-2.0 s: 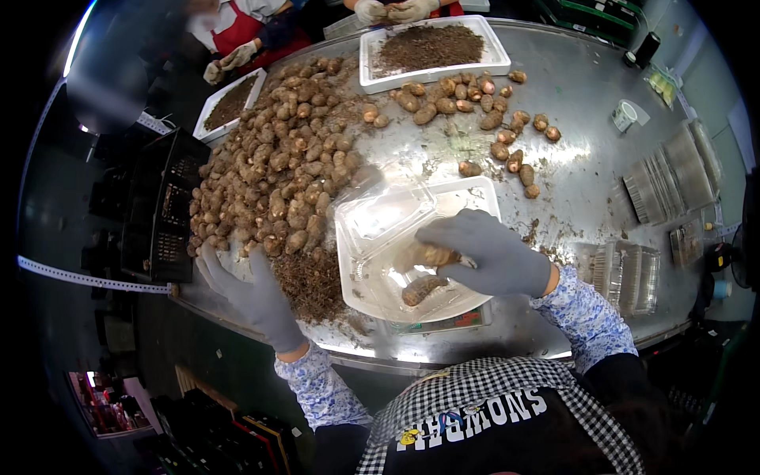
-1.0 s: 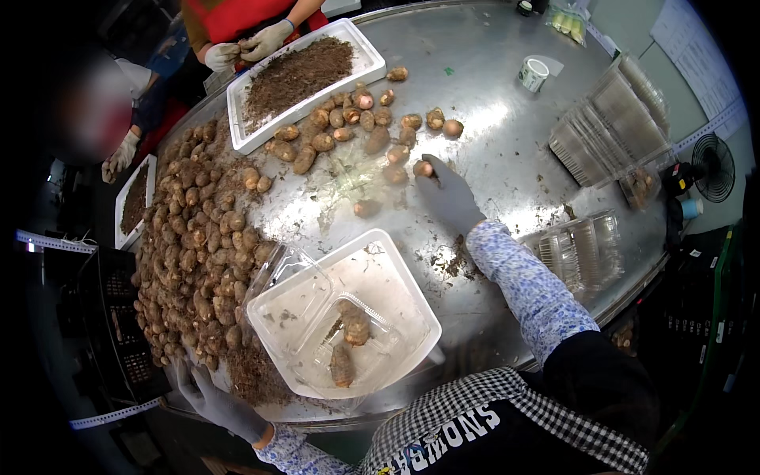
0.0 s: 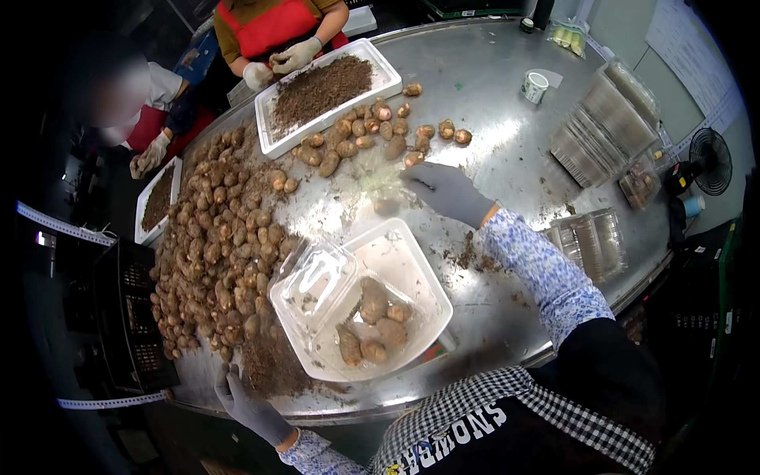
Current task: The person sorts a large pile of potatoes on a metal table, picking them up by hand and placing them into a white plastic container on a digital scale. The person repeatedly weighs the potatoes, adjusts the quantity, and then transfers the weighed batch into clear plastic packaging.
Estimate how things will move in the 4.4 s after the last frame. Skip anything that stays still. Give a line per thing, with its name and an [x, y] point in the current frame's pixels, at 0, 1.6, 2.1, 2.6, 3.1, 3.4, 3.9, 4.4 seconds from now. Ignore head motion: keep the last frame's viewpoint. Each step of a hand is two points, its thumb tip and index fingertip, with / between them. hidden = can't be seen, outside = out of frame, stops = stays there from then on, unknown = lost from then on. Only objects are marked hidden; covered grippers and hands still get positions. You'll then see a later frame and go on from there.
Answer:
handful of round potatoes: [417, 152] [417, 152] [410, 169] [408, 210] [349, 316] [343, 319] [351, 337] [351, 337]
left hand: [227, 377]/[225, 364] [237, 334]/[238, 321] [236, 343]/[236, 332] [243, 357]/[245, 344] [331, 339]/[303, 316] [282, 359]/[283, 355] [229, 386]/[205, 383] [329, 362]/[318, 345]
right hand: [403, 200]/[393, 183] [424, 187]/[422, 184] [406, 185]/[405, 159] [403, 198]/[374, 179] [323, 277]/[299, 302] [329, 301]/[314, 304] [363, 304]/[340, 280] [432, 233]/[424, 232]

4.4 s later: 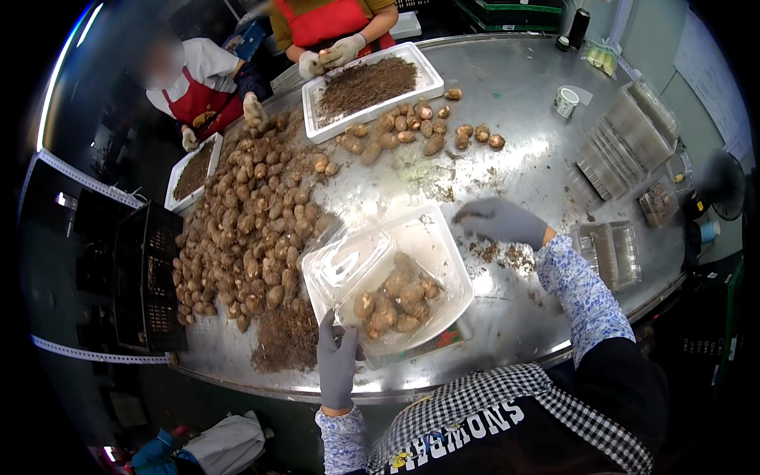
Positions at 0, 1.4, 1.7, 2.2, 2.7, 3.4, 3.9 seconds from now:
large elongated potato: hidden hidden [401, 153] [305, 254] [247, 339] [248, 358] [250, 362]
left hand: [351, 333]/[341, 317] [265, 315]/[266, 305] [260, 325]/[262, 316] [304, 267]/[297, 246] [247, 350]/[246, 319] [246, 366]/[236, 334] [234, 371]/[238, 341]
right hand: [465, 219]/[457, 220] [394, 168]/[406, 152] [399, 156]/[397, 145] [333, 276]/[290, 223] [234, 314]/[245, 298] [245, 346]/[259, 324] [254, 329]/[260, 314]

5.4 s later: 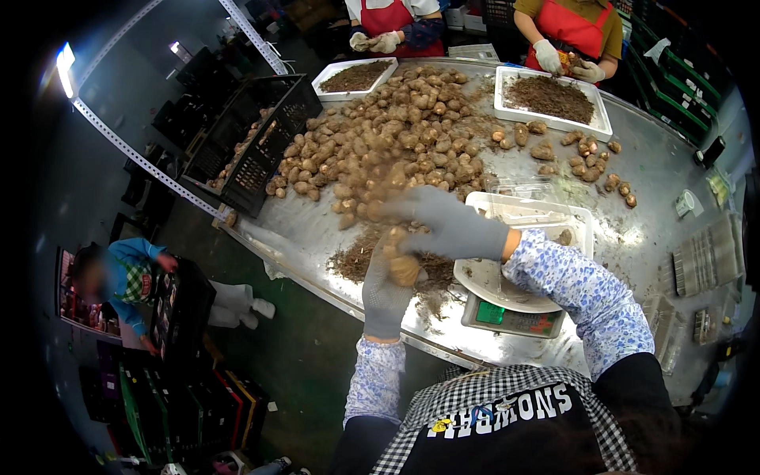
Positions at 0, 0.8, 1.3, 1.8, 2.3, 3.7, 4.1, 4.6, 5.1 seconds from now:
large elongated potato: [401, 258] [395, 263] [391, 268] [445, 279] [523, 323] [524, 268] [522, 261] stops
small round potato: hidden hidden hidden hidden hidden [463, 242] [421, 276] stops
left hand: [373, 255]/[394, 229] [374, 255]/[396, 241] [373, 269]/[385, 248] [439, 289]/[441, 269] [427, 275]/[413, 253] [452, 240]/[457, 222] [412, 260]/[416, 254] [410, 260]/[414, 256] [417, 256]/[421, 247]
right hand: [405, 241]/[399, 220] [410, 255]/[414, 248] [426, 259]/[434, 246] [468, 288]/[454, 292] [533, 341]/[533, 309] [549, 281]/[547, 249] [609, 266]/[605, 254] [608, 306]/[607, 295] [622, 258]/[625, 255]

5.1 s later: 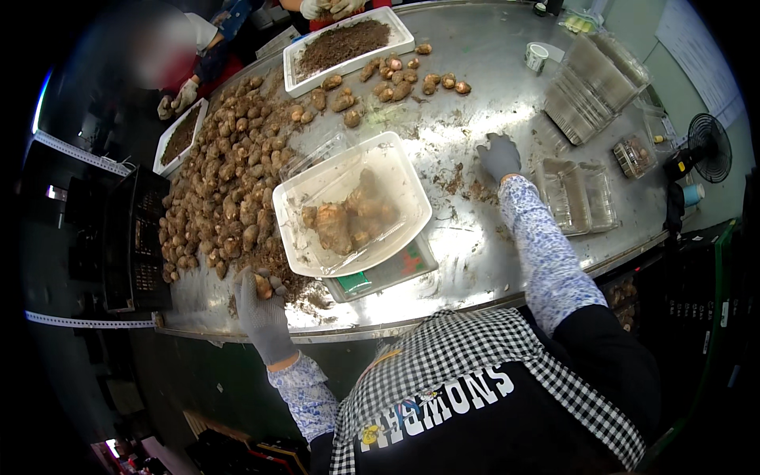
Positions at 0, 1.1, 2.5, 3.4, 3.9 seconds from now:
small round potato: [262, 286] [265, 264] hidden [270, 286] [268, 278]
left hand: [244, 278]/[247, 268] [251, 252]/[259, 253] [242, 268]/[240, 258] [253, 266]/[261, 270] [262, 256]/[267, 255]
right hand: [481, 147]/[486, 141] [462, 198]/[477, 174] [488, 115]/[504, 100] [417, 156]/[413, 159] [406, 176]/[399, 173]

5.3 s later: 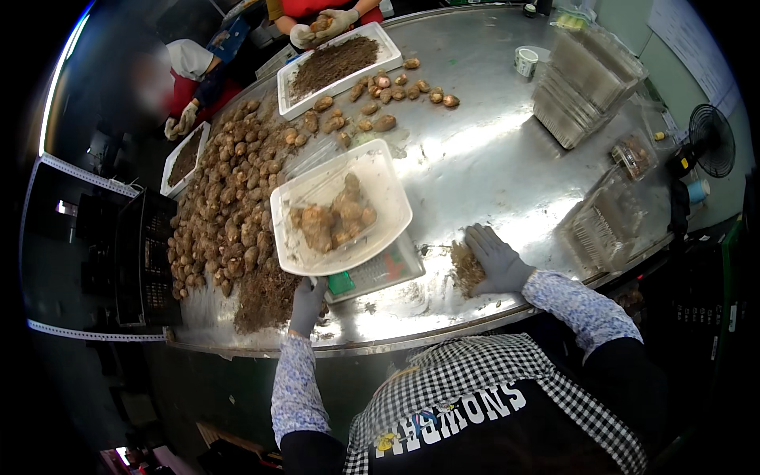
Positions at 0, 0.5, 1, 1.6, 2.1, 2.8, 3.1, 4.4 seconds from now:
white plastic tub: [341, 209] [330, 191] [334, 202] [340, 215] [340, 215] [340, 215] [340, 215] [346, 226]
digital scale: [374, 271] [350, 256] [360, 267] [371, 279] [371, 279] [371, 279] [371, 279] [395, 268]
clear plastic clamshell box: [603, 223] [603, 223] [603, 223] [603, 223] [603, 223] [604, 220] [567, 215] [515, 190]
clump of dirt and root scraps: [465, 267] [362, 302] [329, 310] [296, 317] [297, 314] hidden hidden hidden
left hand: [323, 279]/[320, 273] [315, 256]/[314, 249] [322, 268]/[322, 259] [258, 293]/[255, 278] [221, 289]/[219, 280] [246, 291]/[237, 276] [276, 289]/[277, 271] [343, 312]/[333, 300]
right hand: [471, 293]/[469, 237] [371, 316]/[362, 277] [313, 347]/[306, 328] [293, 316]/[288, 299] [256, 255]/[251, 264] [587, 248]/[599, 233] [545, 248]/[550, 244] [405, 194]/[415, 203]

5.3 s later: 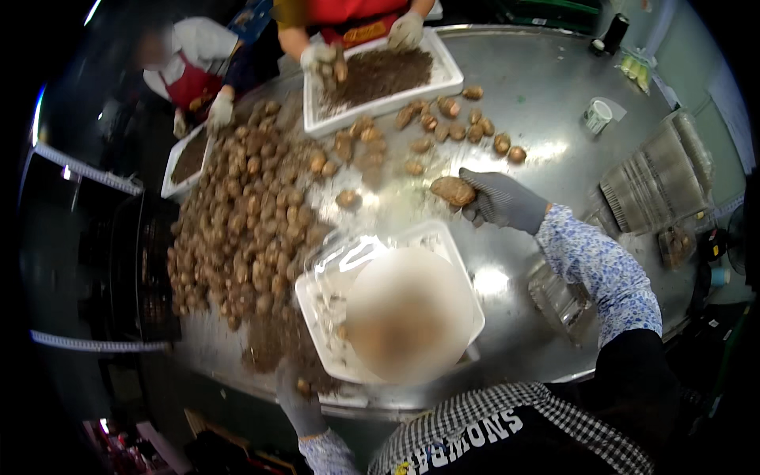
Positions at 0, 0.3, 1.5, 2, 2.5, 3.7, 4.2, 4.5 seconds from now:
small round potato: [304, 386] [312, 387] [371, 378] [360, 354] hidden [348, 315] stops
oval brown potato: [452, 190] [454, 278] [396, 307] stops
left hand: [296, 372]/[290, 360] [296, 371]/[300, 359] [382, 398]/[358, 374] [374, 377]/[348, 345] [383, 374]/[349, 349] [324, 393]/[324, 381] [325, 380]/[326, 375] [318, 375]/[321, 370]
right hand: [463, 171]/[453, 194] [458, 265]/[449, 273] [519, 321]/[512, 312] [526, 319]/[516, 310] [405, 328]/[404, 306] [408, 296]/[407, 286] [457, 153]/[458, 149] [378, 145]/[375, 141]

